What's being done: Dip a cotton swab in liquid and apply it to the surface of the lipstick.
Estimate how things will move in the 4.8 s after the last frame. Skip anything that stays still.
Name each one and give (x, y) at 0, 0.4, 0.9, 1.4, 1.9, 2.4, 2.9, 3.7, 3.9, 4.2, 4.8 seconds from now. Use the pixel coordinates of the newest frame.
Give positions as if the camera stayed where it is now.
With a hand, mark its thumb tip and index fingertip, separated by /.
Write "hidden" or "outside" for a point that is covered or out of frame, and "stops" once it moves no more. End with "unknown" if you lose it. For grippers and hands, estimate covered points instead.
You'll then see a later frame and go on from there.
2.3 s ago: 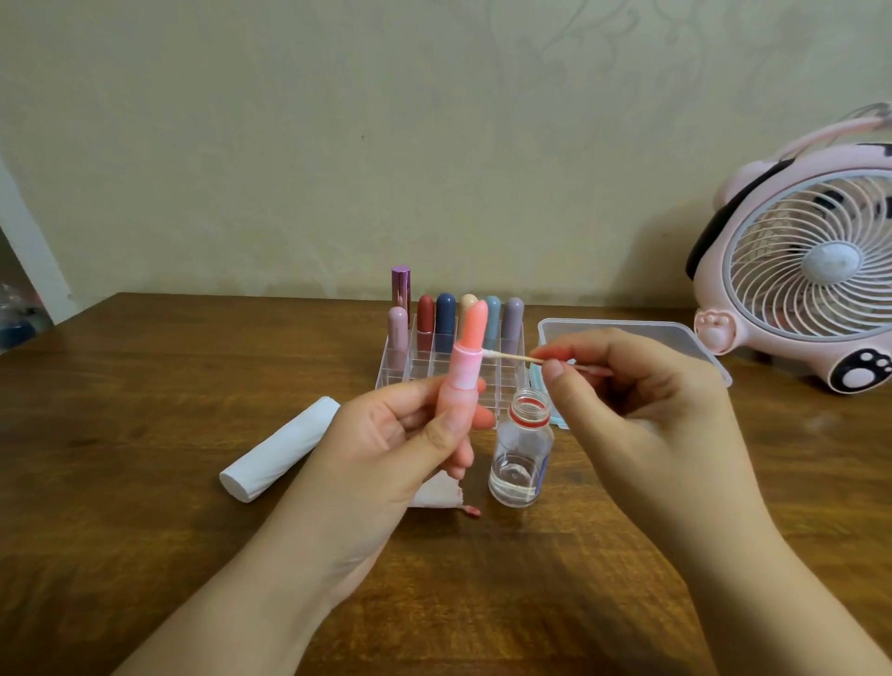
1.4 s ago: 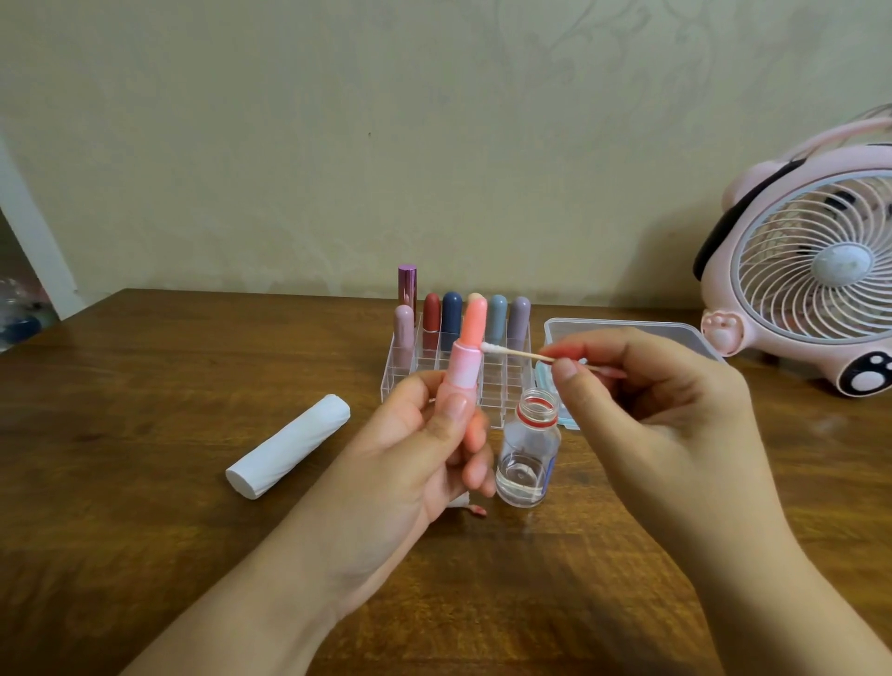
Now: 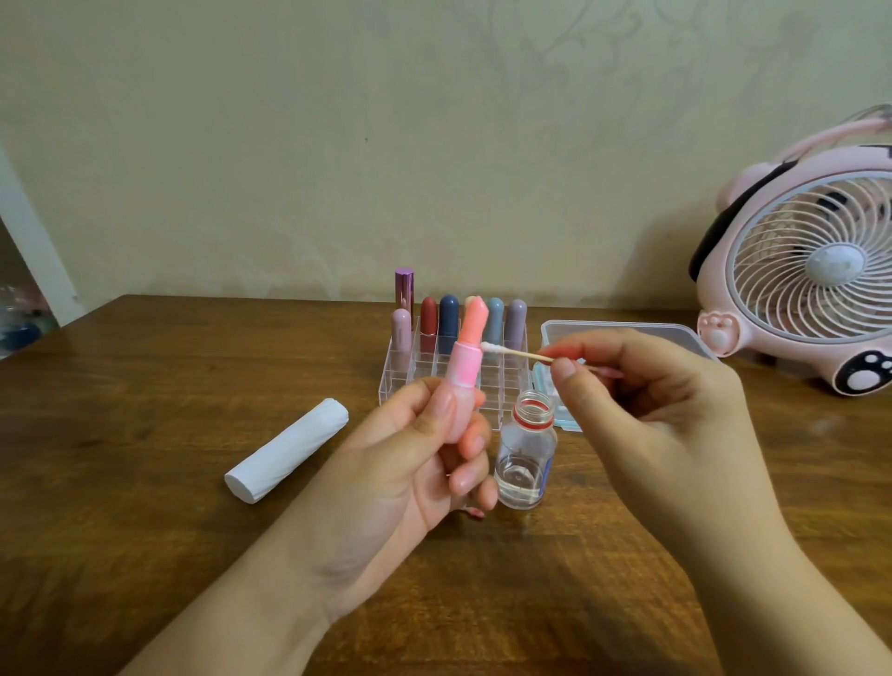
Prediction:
pink lipstick with coral tip: (464, 367) (466, 368) (455, 366) (451, 361) (447, 358) (467, 358) (455, 343) (449, 361) (464, 366) (476, 370) (483, 373)
wooden cotton swab: (552, 361) (555, 359) (546, 363) (542, 358) (524, 375) (547, 357) (523, 336) (531, 384) (531, 384) (546, 373) (531, 393)
left hand: (465, 394)/(503, 402) (455, 388)/(514, 403) (455, 383)/(487, 386) (450, 378)/(489, 387) (442, 378)/(487, 378) (455, 391)/(513, 390) (448, 387)/(479, 369) (465, 416)/(482, 385) (478, 426)/(501, 396) (488, 429)/(514, 398) (492, 425)/(522, 415)
right hand: (551, 363)/(537, 363) (553, 364)/(541, 360) (548, 367)/(533, 368) (551, 362)/(530, 357) (533, 380)/(512, 372) (558, 359)/(535, 361) (522, 341)/(510, 338) (544, 395)/(523, 399) (528, 391)/(528, 396) (554, 381)/(536, 384) (540, 401)/(528, 405)

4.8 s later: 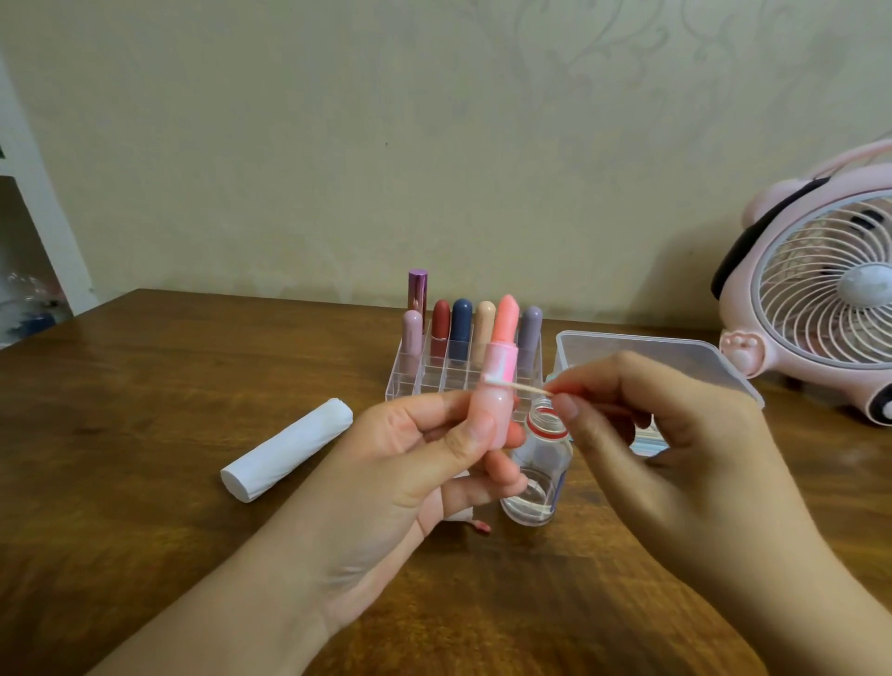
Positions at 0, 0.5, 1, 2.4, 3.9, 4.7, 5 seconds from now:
wooden cotton swab: (551, 394) (573, 374) (561, 385) (569, 378) (567, 379) (548, 401) (568, 378)
left hand: (507, 425)/(540, 418) (508, 425)/(537, 411) (510, 430)/(541, 418) (513, 435)/(532, 409) (525, 415)/(526, 400) (519, 422)/(534, 406) (528, 429)/(532, 408)
right hand: (560, 402)/(546, 407) (587, 383)/(566, 386) (572, 393)/(557, 402) (575, 390)/(556, 396) (574, 389)/(556, 398) (561, 404)/(545, 420) (577, 384)/(557, 396)

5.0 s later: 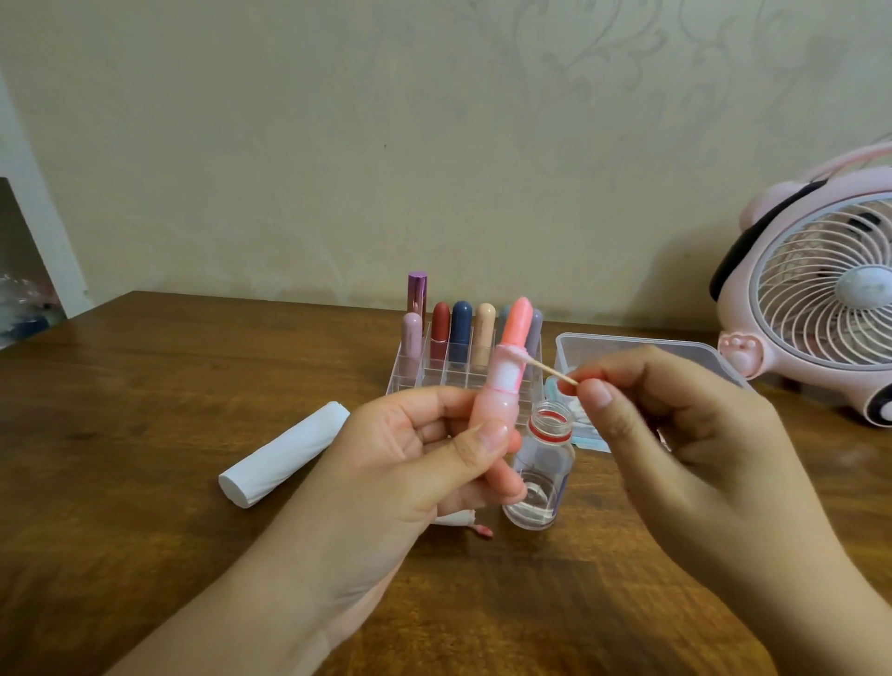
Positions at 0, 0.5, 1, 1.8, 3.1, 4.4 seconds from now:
wooden cotton swab: (573, 382) (579, 377) (559, 404) (565, 404) (585, 377) (555, 406)
left hand: (533, 434)/(536, 412) (525, 425)/(538, 408) (511, 408)/(539, 412) (508, 419)/(548, 423) (511, 432)/(553, 441) (523, 422)/(548, 419)
right hand: (583, 388)/(561, 399) (594, 383)/(569, 385) (573, 404)/(555, 413) (576, 408)/(559, 419) (595, 383)/(573, 380) (566, 414)/(546, 430)

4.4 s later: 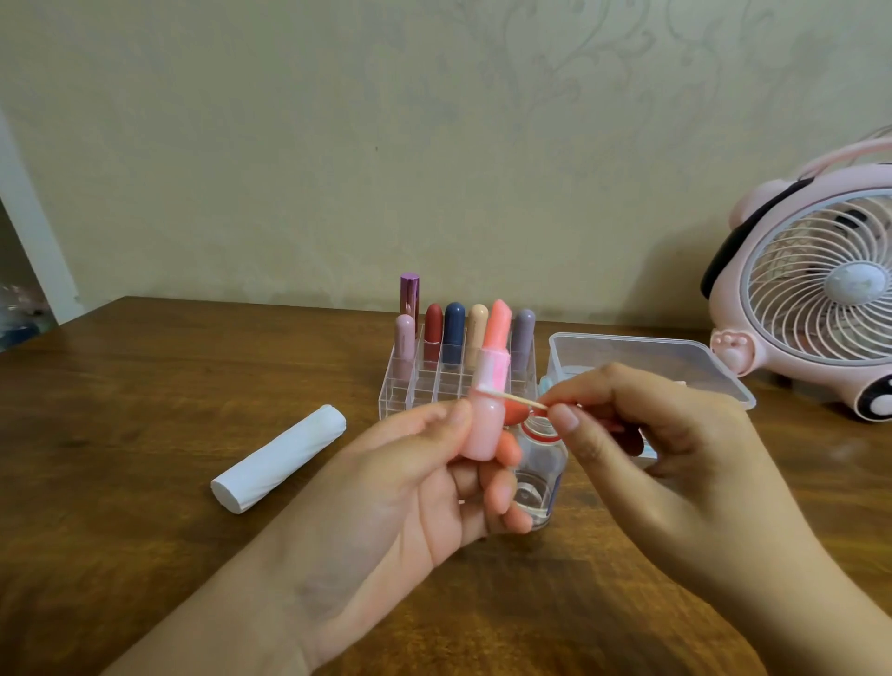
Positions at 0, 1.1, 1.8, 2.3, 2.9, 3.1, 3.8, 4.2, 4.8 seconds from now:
wooden cotton swab: (545, 407) (548, 407) (558, 397) (554, 408) (567, 391) (553, 405) (567, 388) (558, 397) (561, 395)
left hand: (512, 423)/(539, 420) (505, 426)/(538, 431) (504, 422)/(543, 425) (496, 418)/(548, 432) (507, 420)/(541, 425) (516, 407)/(538, 431) (510, 428)/(532, 434) (511, 431)/(528, 426) (508, 430)/(521, 428)
right hand: (556, 414)/(537, 431) (553, 413)/(553, 424) (556, 407)/(557, 417) (559, 415)/(559, 426) (569, 405)/(569, 419) (558, 410)/(556, 429) (570, 399)/(571, 404) (564, 413)/(565, 421) (560, 409)/(569, 419)

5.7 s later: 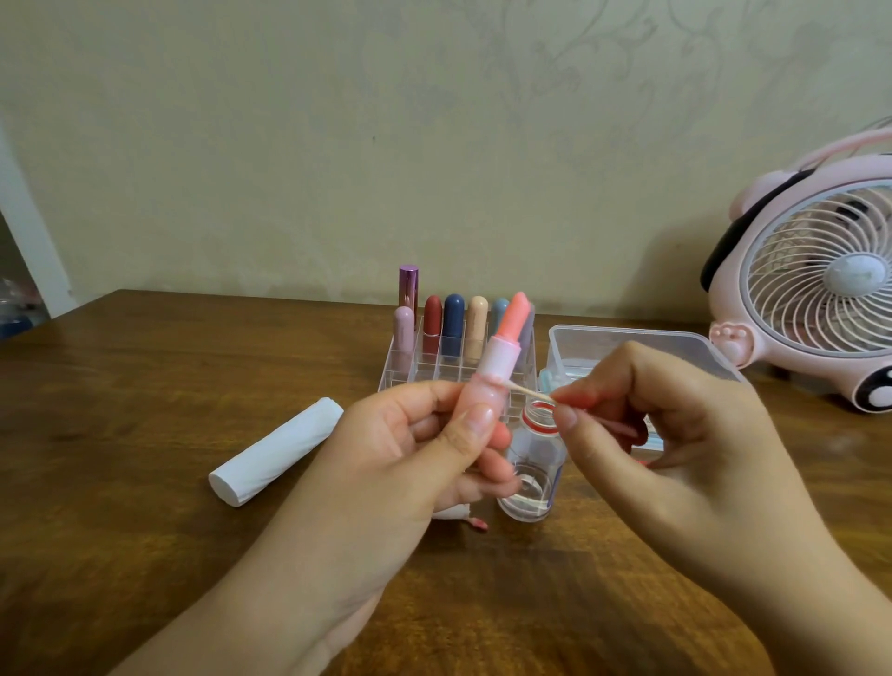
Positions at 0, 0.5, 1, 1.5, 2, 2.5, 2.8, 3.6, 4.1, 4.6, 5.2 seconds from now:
wooden cotton swab: (555, 403) (563, 402) (576, 401) (554, 412) (569, 383) (567, 401) (562, 398) (565, 384) (570, 378) (568, 377) (578, 378)
left hand: (514, 405)/(526, 411) (512, 411)/(537, 408) (515, 399)/(536, 403) (506, 410)/(539, 449) (506, 407)/(565, 432) (502, 403)/(557, 429) (504, 403)/(552, 438) (499, 406)/(529, 455) (501, 404)/(520, 446) (501, 407)/(524, 440) (515, 407)/(529, 437)
right hand: (560, 412)/(567, 428) (565, 416)/(573, 435) (573, 413)/(583, 425) (552, 423)/(562, 444) (569, 397)/(570, 408) (568, 409)/(573, 424) (562, 405)/(565, 421) (563, 392)/(561, 419) (566, 385)/(564, 413) (558, 383)/(557, 408) (568, 381)/(573, 405)

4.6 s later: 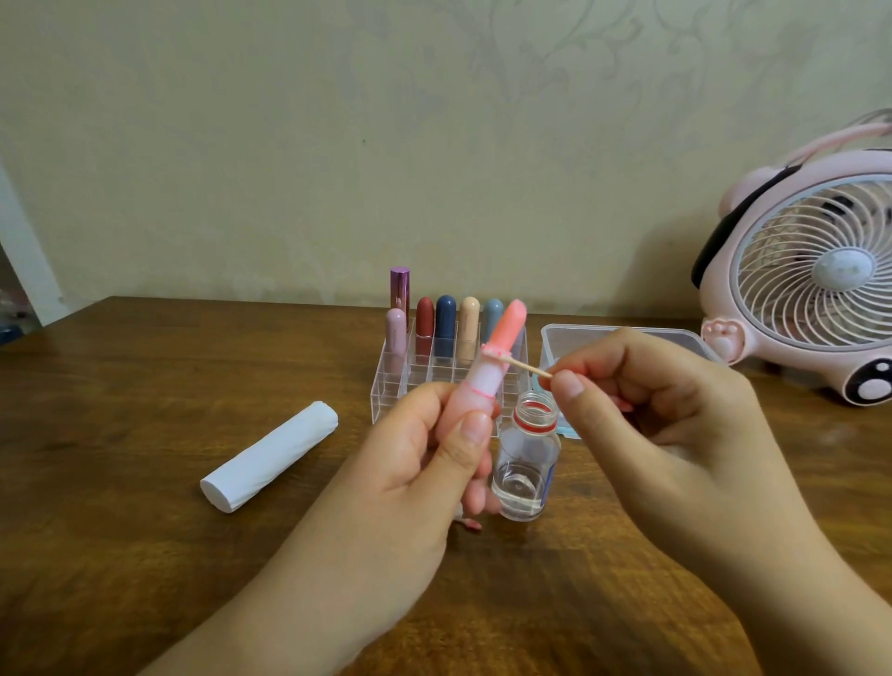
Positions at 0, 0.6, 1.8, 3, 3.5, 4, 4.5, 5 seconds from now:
wooden cotton swab: (555, 376) (564, 376) (574, 377) (518, 399) (557, 372) (553, 377) (552, 397) (543, 395)
left hand: (489, 407)/(513, 440) (502, 407)/(518, 436) (489, 404)/(545, 423) (502, 422)/(542, 427) (501, 426)/(516, 396) (507, 435)/(522, 399) (509, 434)/(524, 404) (539, 434)/(508, 404)
right hand: (545, 382)/(544, 407) (554, 379)/(560, 403) (565, 376)/(569, 403) (520, 409)/(499, 416) (549, 379)/(555, 396) (547, 386)/(544, 395) (558, 399)/(550, 409) (543, 402)/(542, 425)

